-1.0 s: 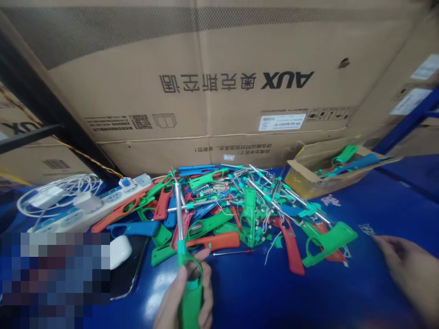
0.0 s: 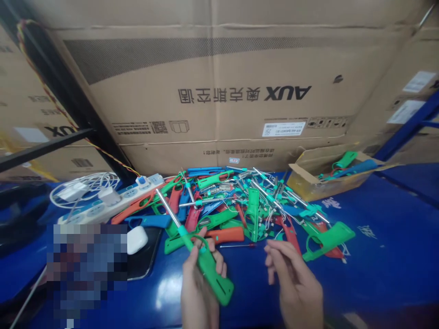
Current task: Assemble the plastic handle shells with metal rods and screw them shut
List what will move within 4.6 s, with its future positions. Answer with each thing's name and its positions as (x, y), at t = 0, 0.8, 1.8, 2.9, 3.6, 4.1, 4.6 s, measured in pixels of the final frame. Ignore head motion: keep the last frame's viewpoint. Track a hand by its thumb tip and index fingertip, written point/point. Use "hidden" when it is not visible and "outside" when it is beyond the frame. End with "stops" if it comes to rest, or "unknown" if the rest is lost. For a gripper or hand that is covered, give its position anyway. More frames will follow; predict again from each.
green utility lighter with metal rod: (200, 254) (190, 259) (191, 260) (191, 257) (199, 254) (200, 251) (205, 255)
screwdriver with purple and red handle: (252, 245) (252, 245) (252, 245) (252, 245) (276, 258) (265, 276) (267, 282)
left hand: (198, 241)/(206, 232) (188, 243)/(194, 247) (186, 244)/(194, 245) (194, 247)/(198, 242) (205, 246)/(206, 249) (206, 244)/(207, 250) (207, 247)/(214, 235)
right hand: (274, 249)/(267, 248) (218, 294)/(209, 301) (219, 297)/(205, 302) (265, 254)/(263, 240) (293, 252)/(288, 244) (269, 274)/(272, 277) (272, 277)/(274, 276)

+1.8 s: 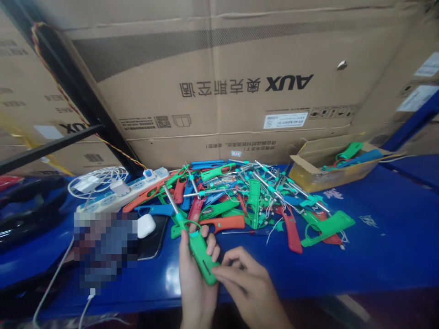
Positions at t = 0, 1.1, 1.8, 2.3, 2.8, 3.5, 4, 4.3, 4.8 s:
green utility lighter with metal rod: (195, 242) (195, 239) (202, 236) (203, 234) (207, 237) (204, 233) stops
screwdriver with purple and red handle: (252, 232) (252, 232) (274, 241) (264, 257) (265, 261) (256, 265) (254, 264) (251, 260) (251, 258)
left hand: (190, 228)/(198, 230) (198, 230)/(201, 227) (208, 229)/(209, 232) (209, 228)/(209, 233) (209, 231)/(216, 221) (213, 229)/(212, 241) (211, 228)/(209, 240) stops
right hand: (221, 274)/(208, 278) (264, 238)/(263, 227) (290, 234)/(286, 228) (266, 253)/(269, 256) (269, 256)/(271, 255) (264, 265)/(261, 243) (266, 263)/(262, 242) (267, 258)/(259, 232) (267, 257)/(258, 232)

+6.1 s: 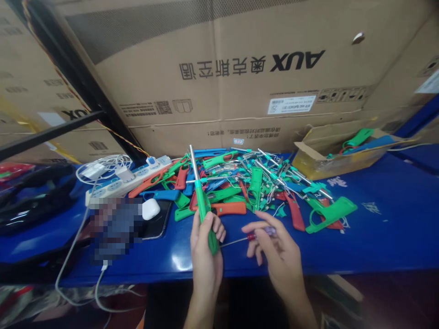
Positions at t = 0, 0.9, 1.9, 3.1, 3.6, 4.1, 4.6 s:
screwdriver with purple and red handle: (252, 237) (254, 243) (253, 244) (253, 244) (253, 243) (252, 244) (255, 248)
right hand: (257, 229)/(254, 214) (251, 235)/(256, 249) (256, 239)/(264, 258) (254, 242)/(255, 244) (255, 238)/(257, 249) (252, 240)/(253, 248) (255, 242)/(260, 249)

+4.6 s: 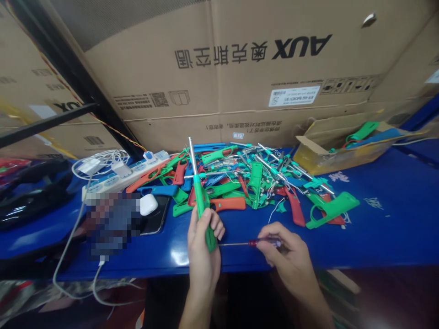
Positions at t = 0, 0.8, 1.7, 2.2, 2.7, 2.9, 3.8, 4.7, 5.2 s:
green utility lighter with metal rod: (202, 203) (213, 201) (213, 201) (205, 203) (203, 205) (203, 204) (201, 206) (200, 204) (193, 208)
left hand: (213, 207)/(208, 215) (224, 208)/(220, 211) (223, 209)/(221, 211) (218, 207)/(215, 214) (214, 208)/(213, 217) (213, 208)/(212, 216) (210, 208)/(211, 218) (210, 209)/(209, 218) (203, 208)/(203, 215)
right hand: (254, 238)/(259, 244) (261, 239)/(263, 238) (266, 242)/(263, 244) (260, 233)/(255, 237) (263, 236)/(262, 236) (260, 235)/(268, 248) (256, 241)/(274, 259) (261, 238)/(258, 236) (264, 248)/(269, 227)

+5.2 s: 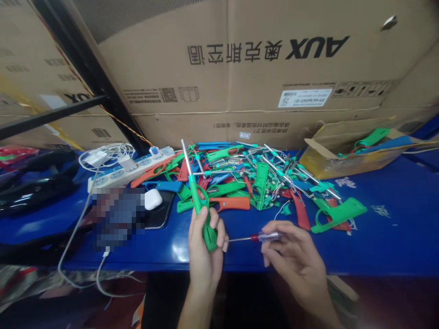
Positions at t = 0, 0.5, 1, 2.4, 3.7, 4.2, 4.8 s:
screwdriver with purple and red handle: (256, 238) (257, 255) (257, 251) (257, 241) (257, 248) stops
right hand: (270, 249)/(277, 229) (266, 256)/(262, 246) (258, 261)/(253, 252) (264, 247)/(262, 241) (259, 254)/(258, 246) (261, 250)/(258, 239) (255, 248)/(254, 252)

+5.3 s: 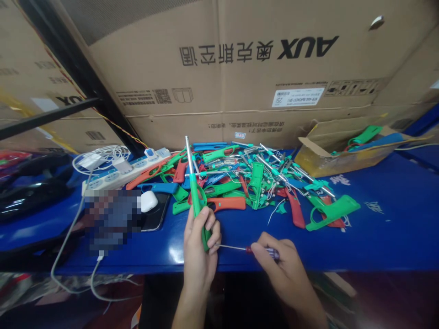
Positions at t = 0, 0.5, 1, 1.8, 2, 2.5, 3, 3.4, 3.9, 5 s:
green utility lighter with metal rod: (198, 203) (198, 202) (197, 211) (201, 214) (202, 216) (227, 213) (245, 213) (273, 205) (269, 199) (259, 206)
screwdriver with purple and red handle: (250, 249) (252, 246) (285, 233) (247, 229) (236, 225) (228, 221) stops
left hand: (211, 208)/(205, 217) (213, 206)/(208, 215) (205, 206)/(208, 209) (207, 207)/(211, 217) (197, 206)/(212, 218) (228, 211)/(236, 217) (251, 225)/(262, 233) (244, 217)/(255, 225) (240, 221)/(252, 228) (243, 225)/(256, 232)
right hand: (251, 243)/(258, 265) (254, 239)/(272, 267) (297, 222)/(303, 265) (248, 228)/(251, 245) (240, 229)/(237, 226) (266, 238)/(257, 209) (249, 235)/(246, 206) (276, 229)/(273, 210) (269, 213)/(270, 202) (266, 218)/(267, 225)

